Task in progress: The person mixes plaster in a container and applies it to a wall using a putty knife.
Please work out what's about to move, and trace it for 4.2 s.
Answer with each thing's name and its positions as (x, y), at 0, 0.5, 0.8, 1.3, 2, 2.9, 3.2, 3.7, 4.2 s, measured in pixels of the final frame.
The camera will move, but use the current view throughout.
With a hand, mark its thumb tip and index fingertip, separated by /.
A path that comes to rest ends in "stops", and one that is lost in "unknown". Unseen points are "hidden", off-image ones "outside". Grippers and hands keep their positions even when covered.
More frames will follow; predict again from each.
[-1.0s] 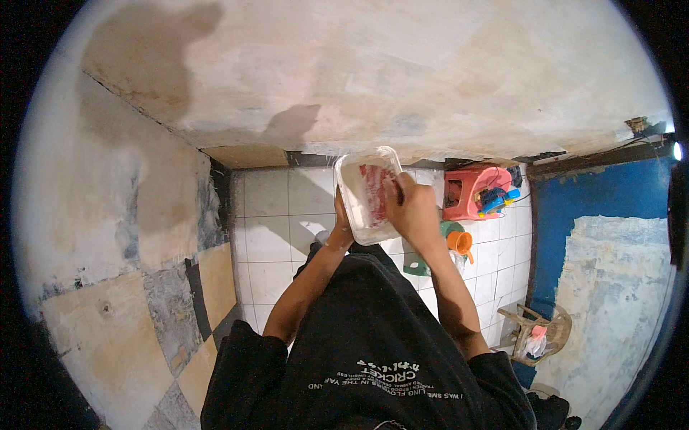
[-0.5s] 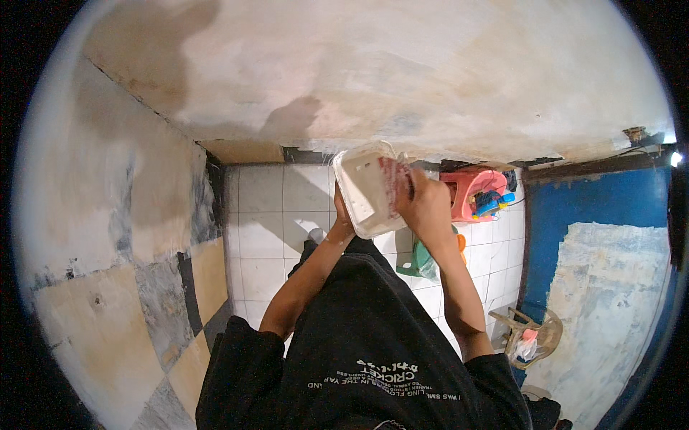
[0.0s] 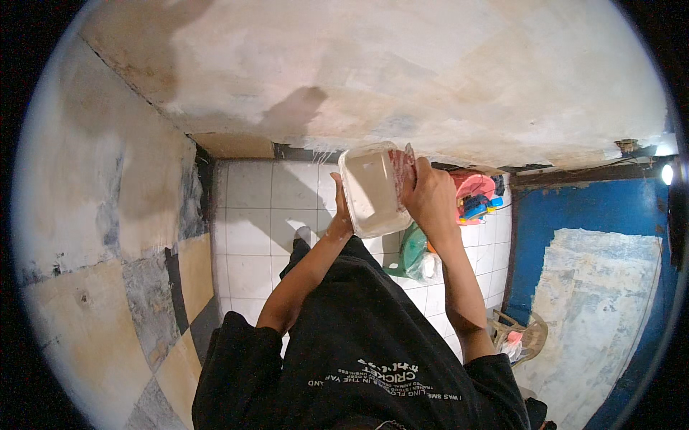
white plastic plaster container: (375, 189) (376, 188) (379, 190) (379, 185) (379, 175) (382, 172) (376, 173) stops
red putty knife: (403, 172) (396, 176) (405, 179) (388, 178) (401, 161) (388, 158) (385, 158) (373, 158) (383, 160)
left hand: (332, 172)/(369, 160) (341, 165)/(373, 155) (343, 167)/(375, 154) (341, 166)/(371, 154) (344, 154)/(379, 145) (341, 164)/(370, 149) (348, 181)/(354, 151) (347, 185)/(347, 155) (337, 172)/(365, 153)
right hand: (408, 174)/(416, 177) (403, 168)/(410, 175) (413, 168)/(419, 176) (403, 165)/(411, 169) (406, 169)/(413, 169) (383, 181)/(386, 172) (379, 180)/(385, 176) (366, 180)/(371, 175) (380, 183)/(385, 183)

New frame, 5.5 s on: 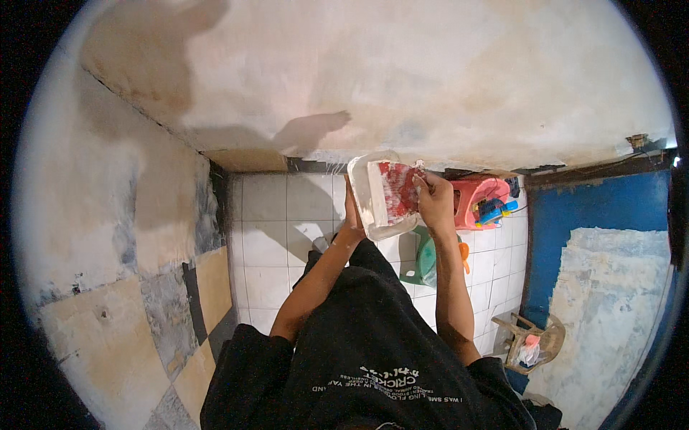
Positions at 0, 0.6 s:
white plastic plaster container: (383, 196) (347, 169)
red putty knife: (396, 190) (369, 164)
left hand: (343, 174)/(384, 166) (312, 155)/(342, 145)
right hand: (415, 178)/(413, 184) (390, 170)/(382, 168)

